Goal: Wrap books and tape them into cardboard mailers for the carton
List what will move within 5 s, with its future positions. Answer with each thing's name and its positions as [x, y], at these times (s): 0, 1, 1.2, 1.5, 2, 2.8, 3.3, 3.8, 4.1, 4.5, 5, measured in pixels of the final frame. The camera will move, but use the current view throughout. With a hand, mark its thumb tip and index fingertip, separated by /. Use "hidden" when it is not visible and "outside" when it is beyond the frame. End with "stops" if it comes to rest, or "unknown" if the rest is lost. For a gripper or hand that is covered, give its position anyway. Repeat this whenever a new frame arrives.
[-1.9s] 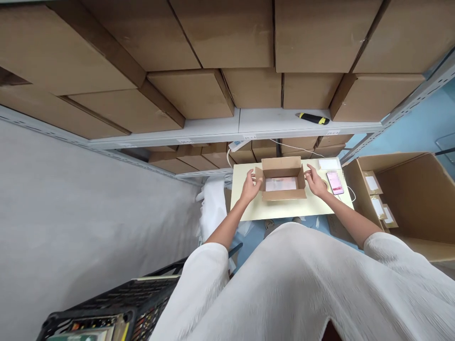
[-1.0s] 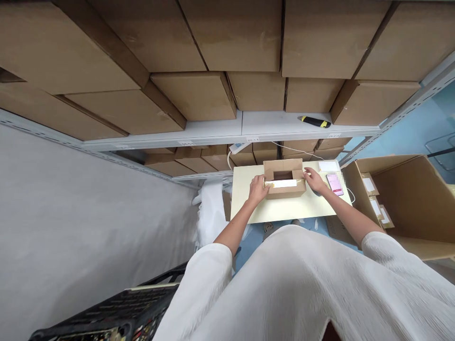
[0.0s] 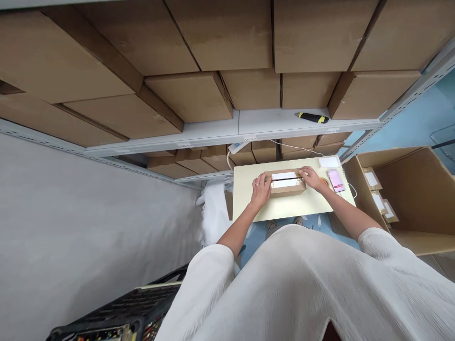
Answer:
orange and blue tape dispenser: [323, 184] [317, 182] [316, 181] [317, 180] [296, 164] [299, 169] [301, 170] [299, 171] [294, 171] [291, 174] [287, 173]
left hand: [269, 188]/[272, 176] [279, 189]/[280, 180] [278, 189]/[279, 180] [278, 189]/[280, 180] [277, 188]/[280, 180] [273, 187]/[277, 181] [289, 170]/[285, 166] [286, 173]/[280, 167] [281, 173]/[274, 167] [276, 176]/[267, 169] unknown
right hand: [299, 170]/[297, 173] [313, 184]/[314, 184] [312, 186]/[314, 186] [318, 183]/[318, 183] [304, 165]/[300, 167] [299, 180]/[304, 171] [300, 181]/[304, 172] [302, 181]/[303, 172] [299, 181]/[300, 172] stops

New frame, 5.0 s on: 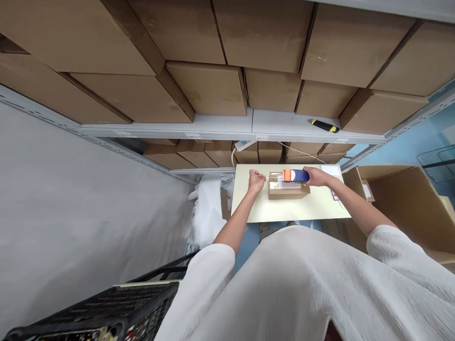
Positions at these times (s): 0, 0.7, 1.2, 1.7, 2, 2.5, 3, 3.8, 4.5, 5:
orange and blue tape dispenser: [296, 176] [288, 176] [288, 176] [287, 178] [288, 178] [328, 180] [324, 183] [315, 184] [320, 185] [316, 154]
right hand: [306, 185]/[305, 178] [298, 183]/[296, 176] [297, 183]/[296, 176] [298, 183]/[295, 177] [301, 185]/[297, 178] [339, 186]/[335, 181] [336, 189]/[330, 183] [321, 190]/[317, 182] [317, 194]/[323, 187] [317, 161]/[321, 156]

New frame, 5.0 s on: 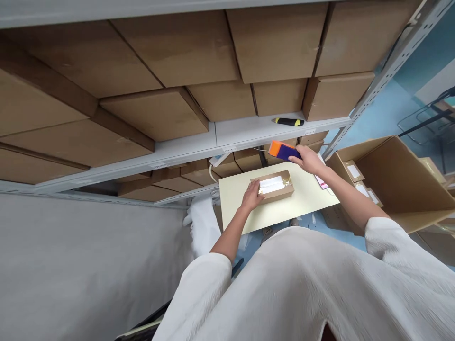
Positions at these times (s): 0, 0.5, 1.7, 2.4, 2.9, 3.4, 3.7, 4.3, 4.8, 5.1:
orange and blue tape dispenser: [285, 152] [246, 127] stops
left hand: [263, 196]/[260, 180] [264, 197]/[262, 182] [290, 181]/[295, 174] [306, 175]/[307, 169] [306, 176]/[307, 172] [311, 170]/[311, 166] [312, 160]/[313, 156] [312, 159]/[310, 155] [305, 160]/[307, 155] [297, 160]/[299, 156]
right hand: [288, 158]/[291, 151] [250, 131]/[250, 124] [326, 162]/[323, 162] [322, 163]/[319, 162] [314, 161]/[316, 157] [320, 157]/[318, 155] [318, 155]/[318, 152] [313, 156]/[315, 154] [320, 156]/[315, 158] [323, 161]/[318, 160]

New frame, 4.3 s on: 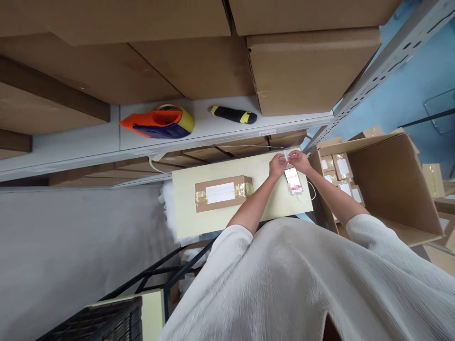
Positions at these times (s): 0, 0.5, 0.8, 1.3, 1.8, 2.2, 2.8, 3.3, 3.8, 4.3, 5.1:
small cardboard mailer box: [223, 193] [223, 193] [223, 193] [223, 193] [223, 193] [223, 193] [223, 193] [223, 193] [223, 193] [223, 193] [245, 193]
white shipping label: [287, 155] [287, 157] [283, 157] [253, 162] [235, 181] [219, 194] [219, 197] [219, 197] [218, 197] [222, 197] [242, 197]
left hand: [287, 162]/[285, 157] [277, 163]/[278, 157] [264, 163]/[266, 159] [249, 165]/[248, 160] [219, 179]/[220, 173] [204, 193]/[202, 188] [206, 200]/[205, 196] [207, 199]/[208, 194] [215, 207]/[222, 194] [221, 209]/[215, 190] [235, 207]/[225, 189]
right hand: [287, 160]/[290, 157] [298, 159]/[292, 159] [302, 164]/[297, 160] [288, 167]/[286, 163] [247, 177]/[250, 175] [228, 191]/[233, 184] [233, 192]/[233, 178] [235, 191]/[233, 178] [224, 205]/[223, 191] [225, 206]/[235, 184] [261, 204]/[268, 188]

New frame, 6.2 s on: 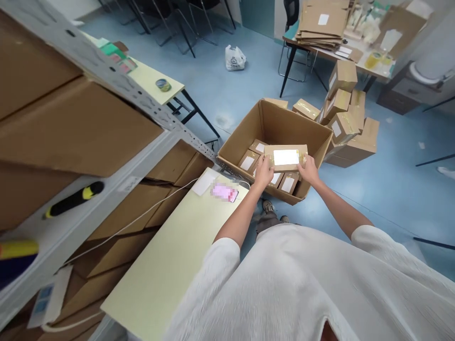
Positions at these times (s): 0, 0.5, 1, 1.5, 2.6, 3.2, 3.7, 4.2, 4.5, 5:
small cardboard mailer box: [286, 157] [288, 155] [283, 150] [278, 153] hidden [269, 137] stops
white shipping label: [286, 157] [287, 152] [283, 148] [278, 151] hidden [269, 137] stops
left hand: [272, 168]/[271, 155] [276, 160]/[276, 151] [272, 156]/[274, 147] [268, 156]/[269, 148] [265, 162]/[264, 157] [266, 160]/[265, 156] [267, 159]/[267, 153] [273, 165]/[271, 157] [267, 176]/[264, 166] [234, 228]/[225, 218]
right hand: [298, 164]/[303, 153] [296, 165]/[306, 153] [287, 164]/[296, 148] [283, 168]/[288, 153] unknown

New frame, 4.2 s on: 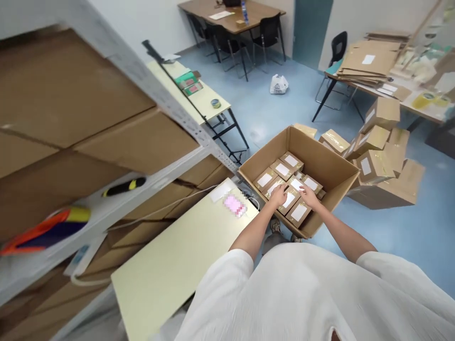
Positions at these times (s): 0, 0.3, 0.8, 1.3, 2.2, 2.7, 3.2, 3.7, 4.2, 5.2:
left hand: [286, 194]/[287, 184] [277, 204]/[277, 193] [231, 251]/[226, 236] outside outside unknown
right hand: [300, 191]/[298, 188] [290, 194]/[288, 191] [238, 232]/[236, 230] outside outside outside outside outside unknown

